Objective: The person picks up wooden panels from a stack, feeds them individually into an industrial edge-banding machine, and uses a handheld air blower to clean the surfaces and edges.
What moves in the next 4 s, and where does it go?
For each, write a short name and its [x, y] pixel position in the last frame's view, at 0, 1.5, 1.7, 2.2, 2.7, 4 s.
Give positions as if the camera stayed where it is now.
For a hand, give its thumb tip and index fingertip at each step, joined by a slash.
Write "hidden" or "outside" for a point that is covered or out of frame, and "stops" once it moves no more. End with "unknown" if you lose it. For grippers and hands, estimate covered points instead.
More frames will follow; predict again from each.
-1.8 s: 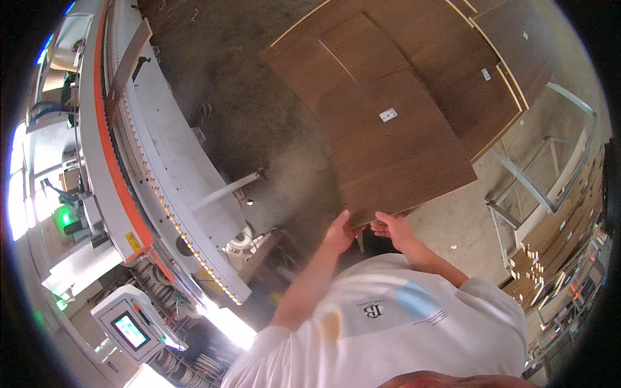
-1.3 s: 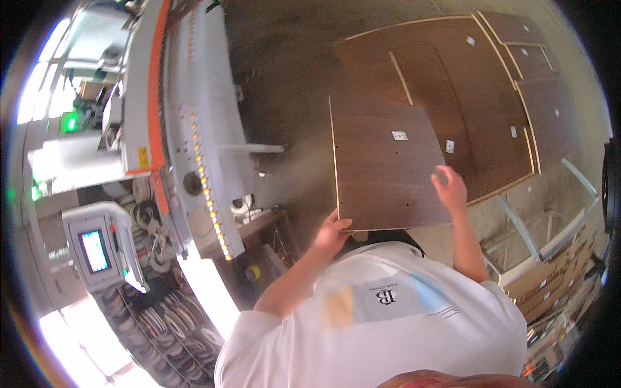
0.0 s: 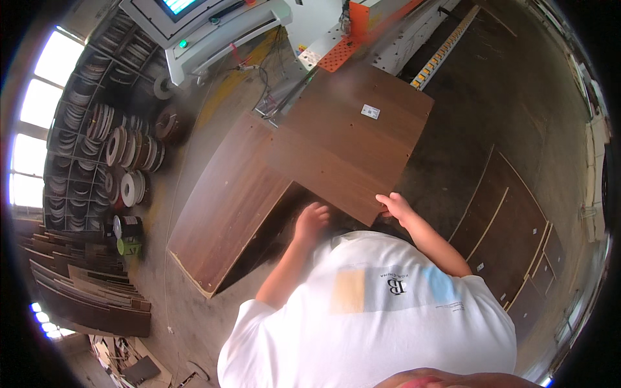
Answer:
square brown wooden panel: [351, 138] [409, 78] stops
long narrow brown wooden panel: [505, 242] [505, 242] [505, 242] [505, 242] [505, 242] [504, 265]
left hand: [311, 207]/[319, 205] [343, 211]/[343, 212] [355, 200]/[355, 203] [367, 243]/[365, 249] [357, 268]/[351, 266] [440, 254]/[436, 254]
right hand: [379, 196]/[378, 201] [411, 288]/[413, 288] [391, 307]/[391, 307] [417, 286]/[415, 286] [448, 277]/[440, 278] [474, 310]/[473, 305]

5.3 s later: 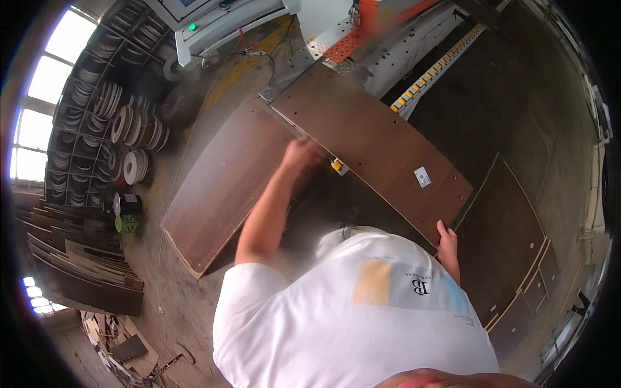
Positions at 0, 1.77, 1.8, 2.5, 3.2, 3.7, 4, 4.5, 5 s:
long narrow brown wooden panel: [374, 147] [385, 152] [385, 153] [382, 151] [389, 151] [382, 156] [373, 150] [382, 142] [420, 110]
air blow gun with hose: hidden [306, 166] [321, 179] [301, 225] [279, 175] [316, 228] [330, 191] [353, 179] [387, 136]
left hand: [316, 140]/[319, 145] [308, 178]/[297, 174] [322, 190]/[312, 184] [300, 235]/[292, 227] [289, 180]/[286, 185] [318, 237]/[316, 225] [340, 196]/[341, 187] [365, 180]/[355, 165] [398, 138]/[394, 131]
right hand: [441, 221]/[437, 224] [458, 221]/[447, 221] [458, 222]/[446, 221] [455, 217]/[447, 218] [455, 218]/[448, 217] [444, 223]/[434, 222] [438, 222]/[426, 219] [445, 211]/[433, 209] [469, 172]/[457, 176]

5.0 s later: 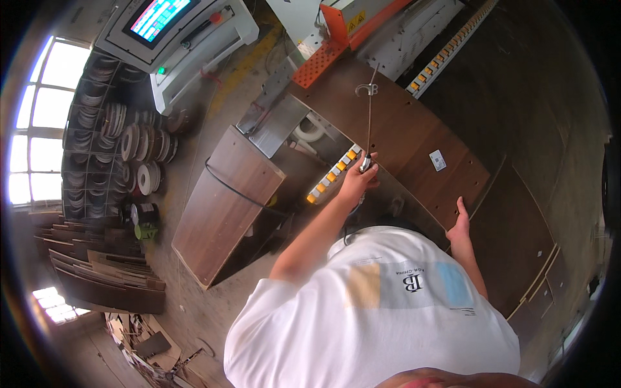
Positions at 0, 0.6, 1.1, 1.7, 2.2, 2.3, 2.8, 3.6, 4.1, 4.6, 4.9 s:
long narrow brown wooden panel: [400, 136] [436, 103] [464, 76] [464, 76] [464, 76] [464, 76] [464, 76] [464, 76] hidden hidden hidden
large brown wooden panel: [532, 312] [532, 312] [532, 312] [532, 312] [532, 312] [532, 312] [532, 312] [532, 312] [532, 312] [505, 325] [506, 325]
air blow gun with hose: [366, 163] [306, 133] [202, 98] hidden hidden hidden hidden hidden hidden hidden hidden
left hand: [377, 166]/[376, 155] [307, 144]/[301, 131] [211, 95]/[206, 93] [301, 91]/[300, 82] unknown
right hand: [462, 196]/[450, 197] [490, 177]/[481, 172] [416, 241]/[413, 247] [376, 286]/[373, 286] [358, 309]/[359, 305] [360, 317]/[362, 313] [371, 339]/[372, 333] [402, 359]/[401, 355] [444, 342]/[442, 340] [468, 340]/[464, 337] [471, 345]/[466, 338]

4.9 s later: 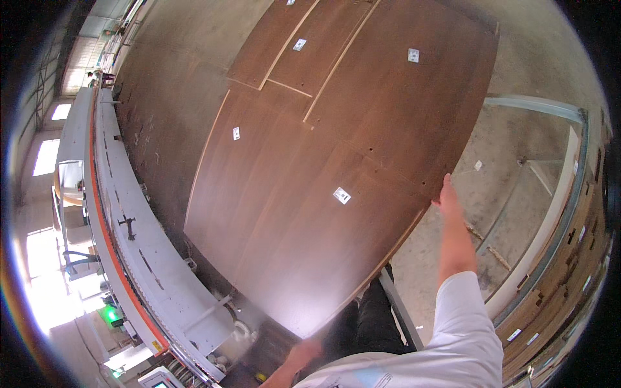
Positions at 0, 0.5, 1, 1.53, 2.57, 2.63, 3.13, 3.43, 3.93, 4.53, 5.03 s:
large brown wooden panel: [403, 87] [394, 113] [368, 150] [313, 226] [262, 353] [261, 353] [230, 369] [219, 369] [214, 366] [245, 327] [236, 337]
air blow gun with hose: hidden hidden hidden hidden hidden hidden hidden hidden [193, 383] [199, 382] outside
left hand: [318, 348]/[320, 347] [347, 218]/[347, 213] [318, 239]/[317, 234] [259, 313]/[270, 307] [273, 387]/[279, 385] outside/[282, 386] outside outside [219, 381]/[218, 382] [200, 377]/[204, 378] outside
right hand: [447, 172]/[438, 179] [420, 212]/[407, 217] [371, 265]/[370, 276] [446, 184]/[457, 178] [365, 257]/[382, 244] [358, 263]/[378, 250] [276, 308]/[301, 297] [262, 323]/[285, 316] [262, 355]/[279, 346] [258, 363]/[274, 352] [262, 360]/[276, 352]

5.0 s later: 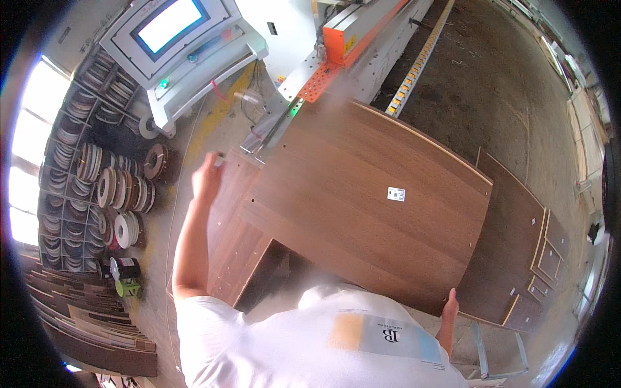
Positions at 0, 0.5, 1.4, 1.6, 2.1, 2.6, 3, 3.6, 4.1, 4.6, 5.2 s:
large brown wooden panel: [369, 199] [382, 206] [379, 210] [379, 207] [376, 206] [371, 205] [376, 207] [376, 202] [367, 202] [368, 188] [394, 143]
air blow gun with hose: [219, 160] [327, 208] [303, 313] [232, 289] [299, 340] [320, 342] [235, 283] [320, 321] [301, 272] [315, 256] [344, 257]
left hand: [224, 166]/[215, 159] [327, 207]/[323, 208] [296, 308]/[291, 302] [236, 282]/[231, 283] [295, 335]/[288, 324] [310, 340]/[306, 331] [240, 271]/[240, 274] [317, 321]/[316, 307] [314, 262]/[310, 252] [326, 250]/[322, 237] [348, 256]/[333, 247]
right hand: [454, 290]/[447, 293] [453, 286]/[443, 288] [455, 283]/[443, 284] [453, 282]/[442, 283] [451, 283]/[446, 281] [452, 280]/[447, 280] [454, 284]/[449, 281] [444, 286]/[438, 282] [420, 292]/[428, 289] [429, 275]/[435, 270] [455, 235]/[455, 234]

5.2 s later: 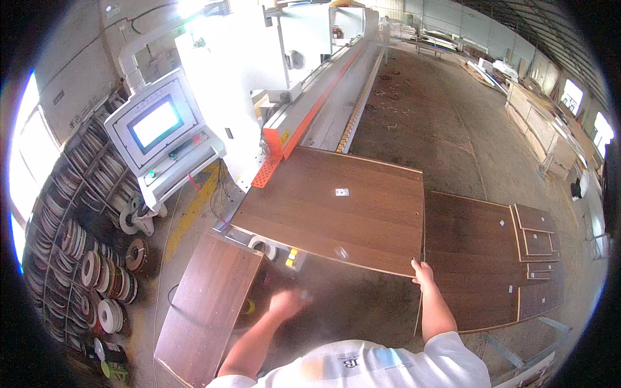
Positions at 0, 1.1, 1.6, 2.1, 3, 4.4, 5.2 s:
large brown wooden panel: [335, 206] [352, 146] [352, 146] [352, 146] [352, 146] hidden hidden
air blow gun with hose: [305, 295] [335, 338] [224, 260] [186, 197] hidden hidden hidden
left hand: [313, 300]/[300, 298] [313, 352]/[310, 347] [226, 263]/[220, 259] [192, 195]/[189, 196] [385, 326]/[389, 326] [451, 327]/[445, 326] [525, 268]/[525, 257]
right hand: [413, 261]/[415, 263] [423, 302]/[415, 305] [388, 326]/[388, 331] [378, 305]/[380, 310] [388, 377]/[385, 378] [506, 324]/[501, 330] [512, 323]/[507, 328]

